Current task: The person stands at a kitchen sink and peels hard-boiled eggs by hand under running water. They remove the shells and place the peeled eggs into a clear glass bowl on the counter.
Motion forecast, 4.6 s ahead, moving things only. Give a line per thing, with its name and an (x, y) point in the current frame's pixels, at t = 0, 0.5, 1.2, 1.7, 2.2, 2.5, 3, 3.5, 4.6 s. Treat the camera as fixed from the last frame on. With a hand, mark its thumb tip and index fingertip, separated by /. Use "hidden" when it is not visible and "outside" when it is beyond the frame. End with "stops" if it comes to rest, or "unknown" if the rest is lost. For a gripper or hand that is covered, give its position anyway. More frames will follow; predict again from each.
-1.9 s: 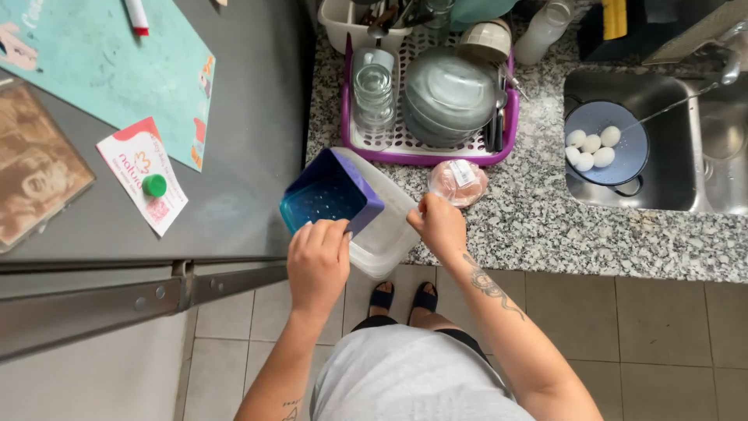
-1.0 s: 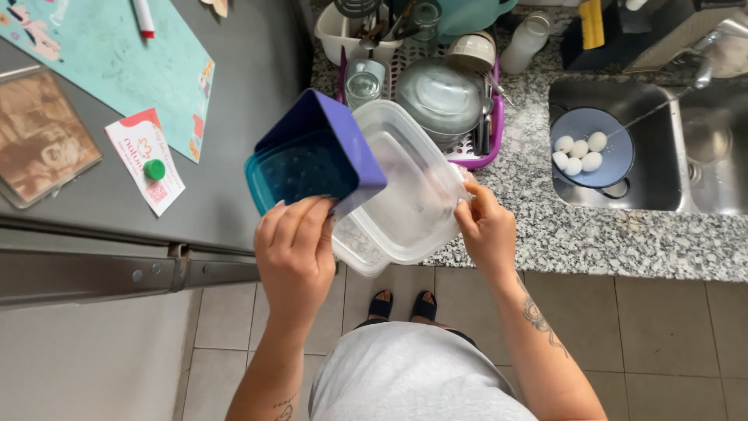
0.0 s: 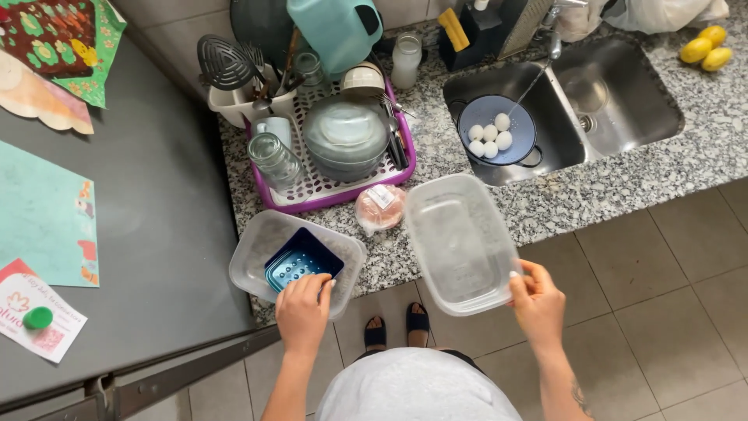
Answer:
nested purple and teal containers: (303, 262) (269, 254) (292, 264) (293, 271) stops
clear rectangular plastic container: (462, 243) (361, 260) (297, 264) stops
clear glass bowl: (347, 129) (347, 129) (347, 129) (355, 108) (476, 144) (468, 153) (459, 164) (457, 149) (544, 94)
left hand: (329, 284)/(328, 280) (291, 288)/(291, 277) (315, 287)/(305, 273) (385, 250)/(384, 240) (458, 176)/(456, 180) (454, 179)/(455, 196) (432, 206)/(438, 217) (514, 133)/(488, 141) (492, 151)/(474, 147)
right hand: (516, 277)/(515, 266) (414, 264)/(411, 252) (375, 120)/(374, 128) (390, 116)/(384, 111) (507, 170)/(501, 169) (497, 176)/(492, 176) (524, 151)/(500, 143) (505, 155)/(494, 154) (587, 84)/(581, 80)

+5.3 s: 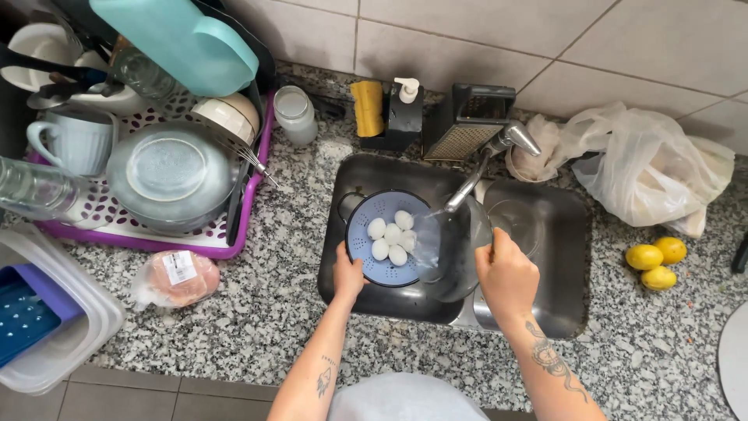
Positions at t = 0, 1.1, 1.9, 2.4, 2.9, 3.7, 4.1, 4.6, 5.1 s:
clear glass bowl: (450, 248) (313, 244) (335, 238) (291, 269) (297, 267) stops
white boiled egg: (403, 220) (403, 220) (403, 220) (403, 220) (407, 220) (470, 231) (471, 232) (447, 219) (462, 220)
left hand: (356, 259)/(344, 242) (270, 274)/(259, 254) (282, 276)/(279, 255) (253, 316)/(239, 301) (241, 324)/(223, 306) (303, 313)/(303, 293) (310, 329)/(316, 313) (418, 240)/(422, 216) (437, 218)/(430, 217)
right hand: (497, 249)/(496, 235) (367, 266)/(370, 251) (379, 263)/(384, 243) (340, 276)/(343, 255) (407, 230)/(415, 213) (469, 243)/(469, 227) (471, 242)/(471, 228) (461, 213)/(454, 208) (460, 234)/(466, 211)

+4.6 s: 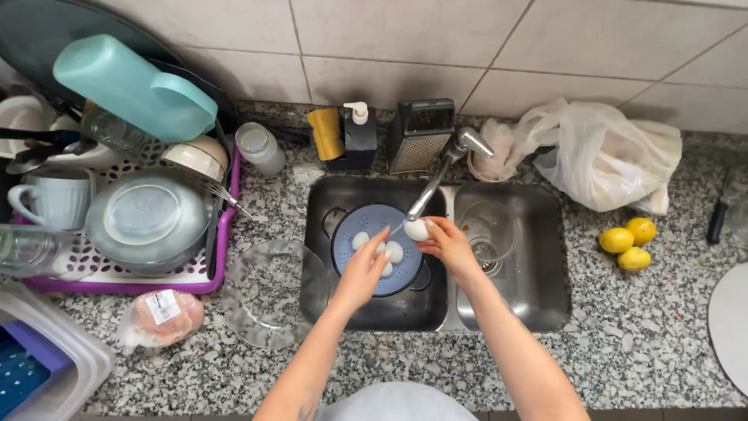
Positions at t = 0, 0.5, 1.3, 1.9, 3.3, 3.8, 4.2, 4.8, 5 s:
white boiled egg: (416, 229) (430, 228) (449, 231) (450, 234) (409, 227) (410, 230) (406, 232) stops
left hand: (386, 252)/(388, 229) (404, 229)/(400, 230) (389, 246)/(389, 247) (389, 253)/(390, 253) (399, 221)/(404, 212) (402, 225)/(399, 217) (400, 228)/(398, 219) (406, 234)/(396, 228) (403, 232)/(392, 229)
right hand: (429, 222)/(422, 219) (430, 242)/(433, 220) (454, 242)/(449, 226) (453, 233)/(457, 229) (408, 235)/(413, 216) (408, 241)/(412, 217) stops

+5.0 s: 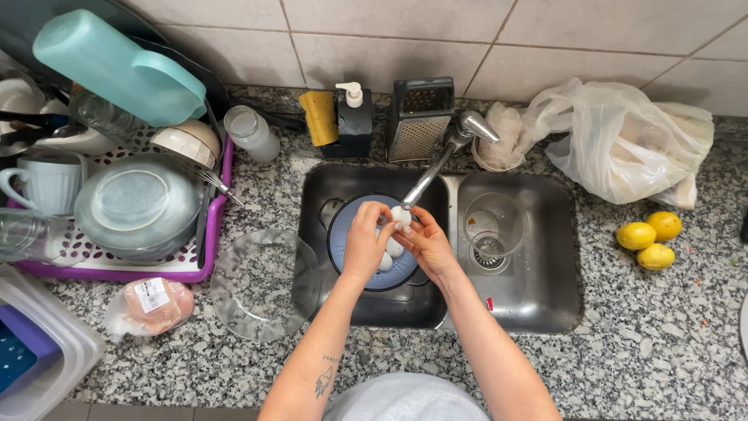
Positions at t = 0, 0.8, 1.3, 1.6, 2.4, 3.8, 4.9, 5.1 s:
left hand: (400, 222)/(389, 219) (389, 224)/(381, 227) (389, 226)/(372, 230) (390, 223)/(387, 211) (387, 229)/(385, 226) (394, 218)/(388, 206) (378, 217)/(377, 213) (391, 221)/(390, 203)
right hand: (404, 229)/(408, 208) (394, 231)/(405, 210) (388, 236)/(406, 213) (389, 238)/(404, 214) (404, 222)/(411, 204) (394, 227)/(400, 204) (388, 225)/(393, 196) (395, 220)/(394, 199)

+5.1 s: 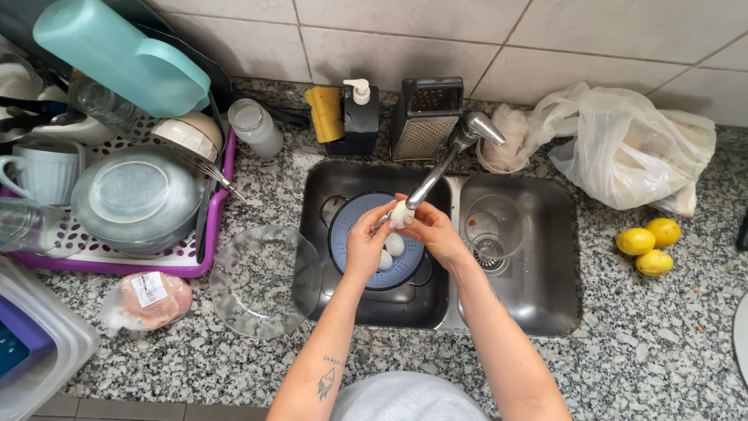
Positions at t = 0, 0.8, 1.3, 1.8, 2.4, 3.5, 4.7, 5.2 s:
white boiled egg: (401, 214) (400, 214) (395, 216) (393, 216) (398, 213) (417, 220) (244, 268) (261, 312)
white boiled egg: (395, 244) (395, 244) (395, 244) (395, 244) (395, 244) (395, 244) (390, 238) (452, 226)
left hand: (393, 221)/(393, 203) (385, 221)/(383, 218) (397, 224)/(394, 201) (400, 226)/(395, 203) (393, 224)/(388, 211) (404, 214)/(408, 207) (259, 272)/(233, 250) (331, 257)/(325, 237)
right hand: (397, 220)/(397, 199) (396, 217)/(399, 197) (401, 209)/(396, 198) (400, 209)/(399, 197) (408, 204)/(402, 195) (418, 226)/(421, 208) (388, 248)/(394, 230) (455, 240)/(448, 219)

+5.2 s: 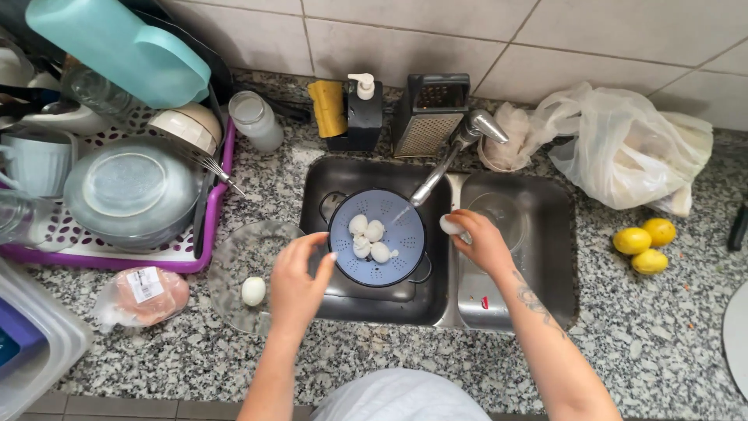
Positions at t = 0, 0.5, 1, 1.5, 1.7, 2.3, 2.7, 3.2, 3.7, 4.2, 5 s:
white boiled egg: (452, 225) (406, 218) (400, 215) (400, 217) (402, 216) (403, 213) (404, 212) (404, 218) (404, 218) (402, 214) (402, 222)
left hand: (331, 255)/(326, 235) (400, 207)/(402, 204) (396, 211)/(396, 196) (392, 212)/(392, 202) (395, 212)/(393, 206) (408, 223)/(391, 215) (397, 218)/(388, 221) (400, 221)/(376, 214) (399, 218)/(398, 208) (394, 223)/(393, 198) (401, 232)/(395, 210)
right hand: (455, 238)/(448, 218) (409, 233)/(416, 208) (406, 216)/(408, 199) (411, 214)/(406, 204) (414, 214)/(408, 203) (415, 215)/(408, 203) (408, 221)/(406, 203) (392, 237)/(406, 202) (397, 225)/(403, 201) (406, 220)/(406, 194) (412, 230)/(410, 195)

